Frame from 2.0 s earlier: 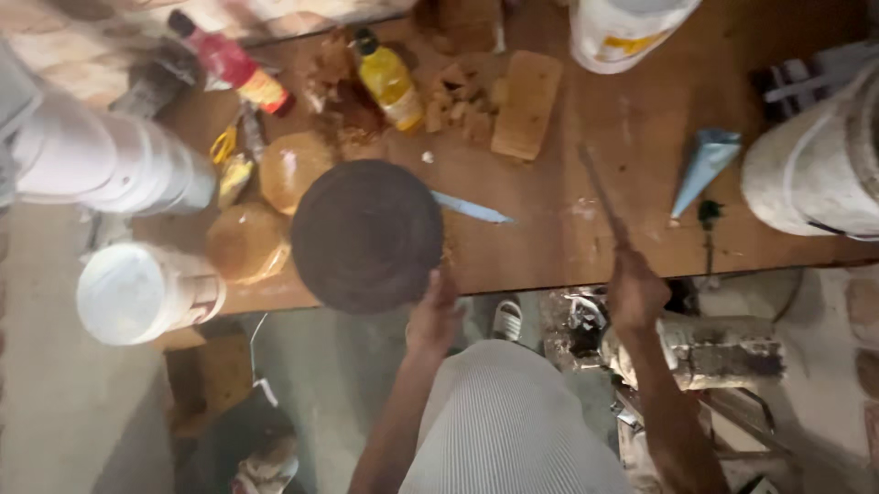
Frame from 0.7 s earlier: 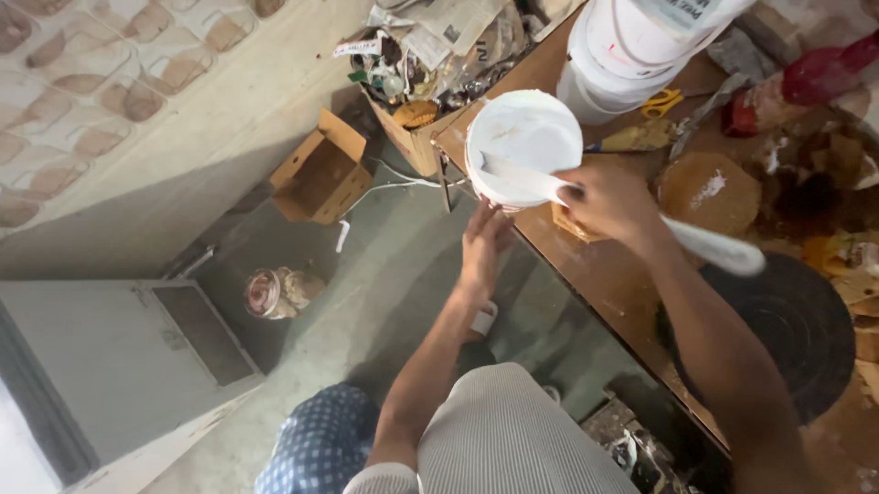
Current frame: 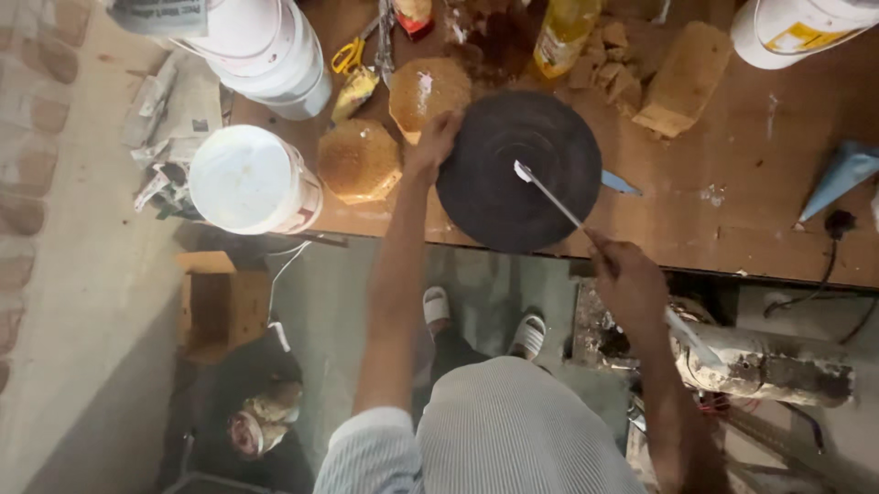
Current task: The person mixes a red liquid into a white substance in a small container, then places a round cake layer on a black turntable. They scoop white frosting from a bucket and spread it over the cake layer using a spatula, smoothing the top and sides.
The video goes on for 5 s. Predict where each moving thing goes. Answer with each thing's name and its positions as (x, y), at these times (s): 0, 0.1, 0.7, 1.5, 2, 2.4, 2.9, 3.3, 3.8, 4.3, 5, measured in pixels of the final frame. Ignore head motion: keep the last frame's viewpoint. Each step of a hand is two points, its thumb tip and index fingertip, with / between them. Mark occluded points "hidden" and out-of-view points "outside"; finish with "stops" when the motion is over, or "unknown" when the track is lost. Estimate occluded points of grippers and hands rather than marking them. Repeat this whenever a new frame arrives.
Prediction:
long icing spatula with white handle: (607, 252) (613, 256) (609, 256) (355, 239) (407, 247) (386, 246) (415, 258) (592, 220) (592, 203) (599, 213) (601, 261)
round black cake turntable: (519, 170) (528, 162) (534, 147) (504, 166) (504, 166) (504, 166) (504, 166) (504, 166) (504, 154) (502, 162) (491, 151)
round golden sponge cake: (360, 161) (360, 161) (360, 161) (360, 161) (343, 155) (339, 165) (333, 204) (476, 164) (508, 142) (500, 153) (490, 145)
left hand: (456, 112)/(456, 112) (445, 143)/(450, 142) (512, 230)/(507, 222) (459, 256)/(462, 249) (326, 218)/(336, 216) (308, 179)/(314, 178) (304, 225)/(319, 204) (436, 164)/(447, 151) (479, 139)/(478, 136) (460, 148)/(445, 144) (482, 228)/(488, 232)
right hand: (592, 250)/(592, 230) (597, 250)/(595, 227) (589, 255)/(588, 232) (354, 247)/(325, 230) (400, 237)/(407, 247) (377, 229)/(378, 240) (407, 244)/(418, 244) (562, 207)/(590, 211) (564, 195)/(590, 201) (575, 203)/(605, 193) (583, 255)/(595, 216)

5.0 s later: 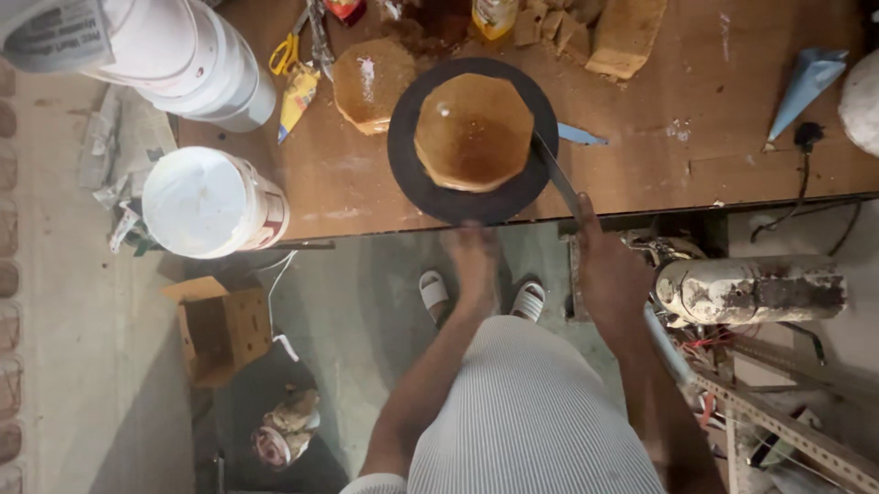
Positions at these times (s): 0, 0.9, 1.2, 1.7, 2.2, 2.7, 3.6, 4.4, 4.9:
long icing spatula with white handle: (599, 240) (602, 250) (560, 234) (402, 238) (321, 169) (276, 172) (395, 103) (442, 114) (407, 256)
round black cake turntable: (472, 141) (477, 146) (463, 139) (400, 162) stops
open white frosting bucket with red label: (211, 203) (211, 203) (211, 203) (211, 203) (221, 219) (236, 193) (242, 133) (258, 134) (267, 165)
left hand: (474, 222)/(481, 224) (459, 226)/(457, 222) (480, 242)/(479, 233) (325, 173)/(340, 140) (205, 258)/(209, 254) (226, 239)/(209, 227) (230, 204)/(190, 178) (267, 226)/(223, 204) (272, 225)/(237, 209)
right hand: (580, 236)/(586, 194) (582, 243)/(589, 204) (555, 242)/(568, 195) (415, 237)/(408, 177) (315, 190)/(274, 184) (242, 206)/(213, 193) (329, 206)/(321, 191) (380, 223)/(377, 207) (390, 245)/(364, 220)

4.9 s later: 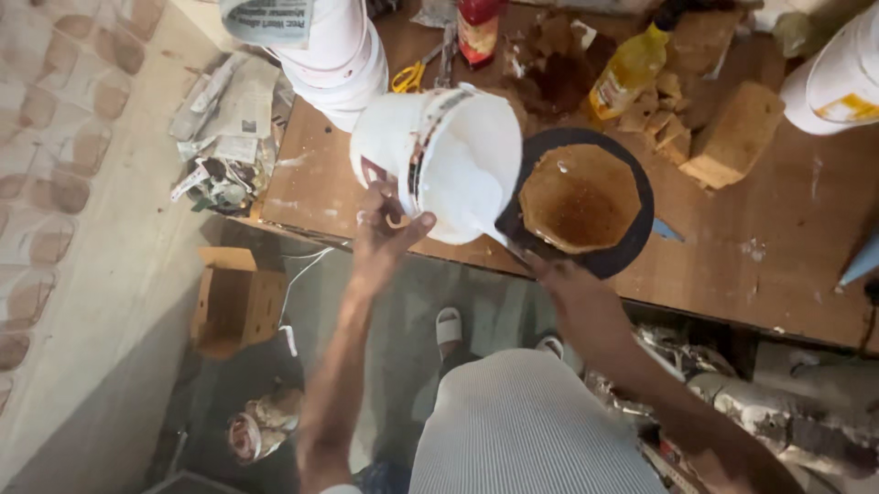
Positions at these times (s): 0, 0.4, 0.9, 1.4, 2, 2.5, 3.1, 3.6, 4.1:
long icing spatula with white handle: (556, 281) (642, 256) (567, 307) (654, 245) (614, 305) (651, 258) (620, 217) (569, 255) (662, 264)
open white frosting bucket with red label: (437, 159) (461, 147) (489, 123) (483, 120) (469, 104) (348, 167) (419, 171) (415, 136) (352, 162)
left hand: (435, 216)/(408, 193) (438, 230)/(418, 195) (461, 198)/(441, 173) (467, 201)/(451, 159) (435, 171)/(417, 146) (347, 211)/(350, 205) (398, 244)/(374, 214) (397, 242)/(368, 215) (376, 209)/(378, 202)
right hand: (540, 266)/(522, 235) (634, 286)/(625, 265) (565, 269)/(547, 263) (659, 269)/(652, 252) (615, 293)/(592, 285) (638, 276)/(643, 246) (609, 233)/(567, 204) (565, 260)/(546, 239) (644, 273)/(650, 257)

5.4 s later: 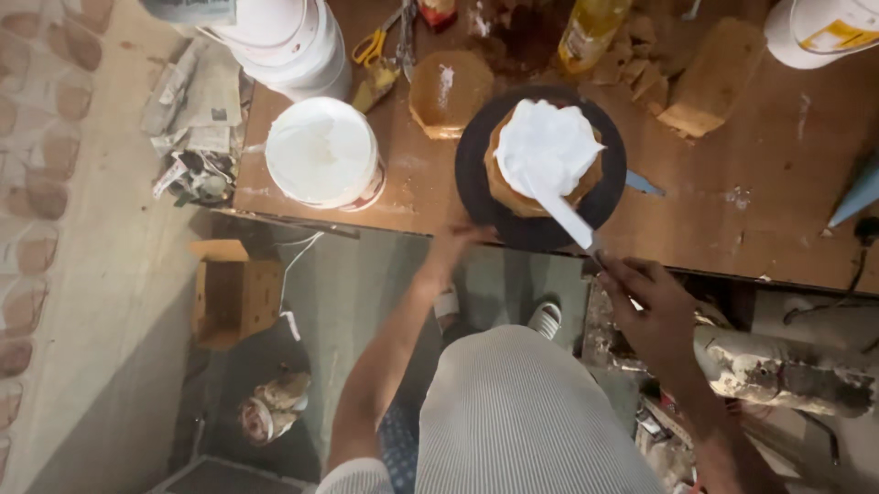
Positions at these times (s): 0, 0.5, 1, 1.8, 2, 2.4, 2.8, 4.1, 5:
long icing spatula with white handle: (611, 268) (616, 268) (624, 259) (617, 251) (617, 254) (615, 251) (616, 255) (548, 238) (469, 273)
round black cake turntable: (540, 167) (543, 167) (540, 163) (554, 157) stops
open white frosting bucket with red label: (324, 154) (324, 154) (324, 154) (324, 154) (324, 154) (324, 154) (324, 154) (395, 179) (402, 179)
left hand: (486, 227)/(485, 232) (488, 229)/(488, 235) (456, 169)/(467, 174) (540, 257)/(541, 265) (468, 201)/(473, 205) (502, 240)/(511, 240) (526, 252)/(530, 254) (369, 219)/(351, 198) (385, 228)/(366, 204)
right hand: (608, 273)/(610, 246) (613, 276)/(612, 250) (611, 260)/(608, 234) (607, 256)/(613, 239) (606, 259)/(613, 240) (605, 256)/(611, 234) (605, 256)/(613, 238) (540, 250)/(520, 223) (466, 252)/(463, 245)

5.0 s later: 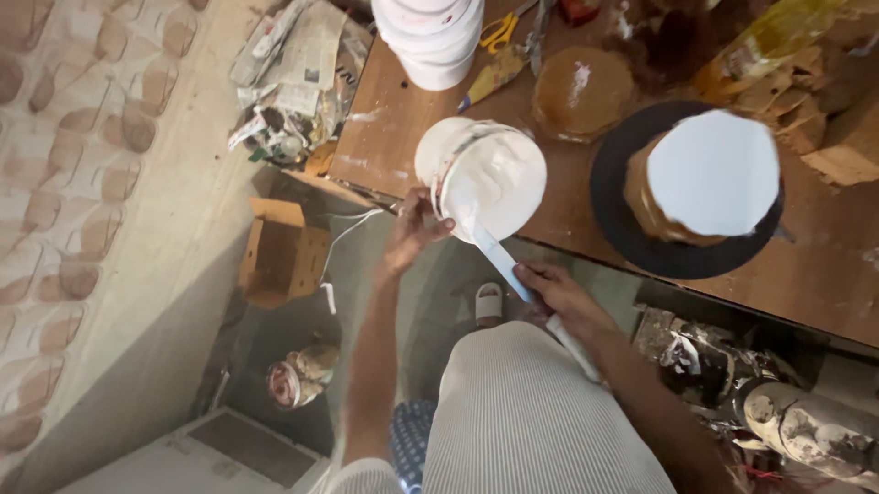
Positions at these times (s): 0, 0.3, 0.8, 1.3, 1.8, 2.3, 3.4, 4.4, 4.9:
long icing spatula with white handle: (525, 285) (586, 294) (579, 272) (628, 256) (835, 154) (773, 153) (730, 143) (752, 169) (727, 129)
round black cake turntable: (687, 189) (687, 189) (687, 189) (687, 189) (679, 181) (661, 189) (646, 184) (646, 173) (653, 167)
open white frosting bucket with red label: (481, 177) (467, 165) (489, 171) (454, 126) stops
left hand: (454, 223)/(439, 195) (455, 207)/(438, 187) (454, 212)/(448, 177) (494, 187)/(499, 188) (624, 237)/(620, 243) (622, 233)/(619, 239) (595, 203)/(596, 209) (593, 207)/(590, 214) (615, 230)/(610, 236)
right hand: (526, 263)/(522, 256) (583, 310)/(575, 282) (559, 262)/(554, 259) (648, 263)/(628, 246) (856, 176)/(804, 151) (759, 181)/(712, 155) (734, 163)/(692, 138) (742, 190)/(706, 172) (719, 145)/(692, 136)

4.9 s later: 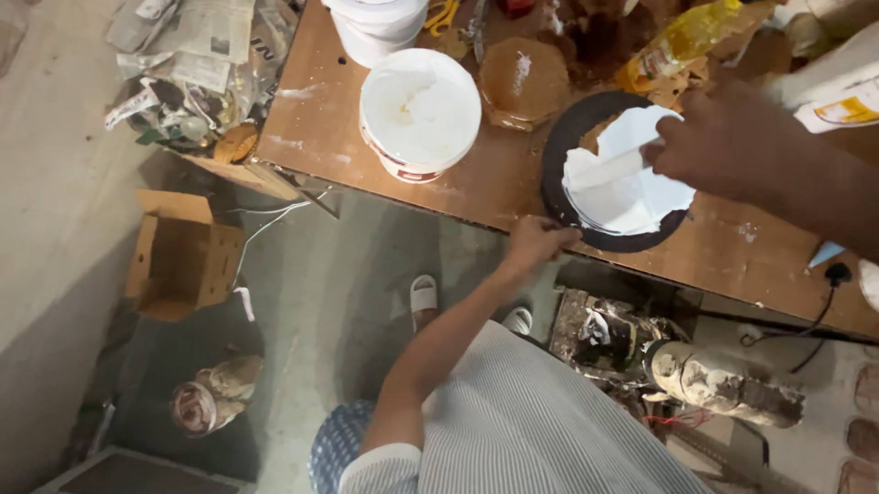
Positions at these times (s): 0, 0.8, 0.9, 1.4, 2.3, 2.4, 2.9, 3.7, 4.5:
long icing spatula with white handle: (694, 140) (699, 151) (694, 166) (695, 148) (547, 233) (535, 252) (601, 267) (720, 161) (719, 126)
round black cake turntable: (615, 172) (625, 184) (617, 178) (626, 184) stops
open white frosting bucket with red label: (419, 114) (419, 114) (419, 114) (419, 114) (449, 173) (448, 171) (430, 123) stops
left hand: (574, 230)/(567, 236) (593, 248)/(585, 255) (574, 235)/(569, 239) (484, 177)/(474, 171) (419, 227)/(403, 193) (414, 225)/(399, 193) (453, 202)/(449, 196) (559, 210)/(558, 213) (570, 230)/(564, 233)
right hand: (686, 154)/(661, 145) (699, 168)/(684, 162) (690, 180)/(682, 172) (676, 172)/(663, 141) (525, 223)/(516, 213) (511, 234)/(505, 231) (605, 274)/(595, 252) (693, 186)/(660, 163) (688, 159)/(662, 147)

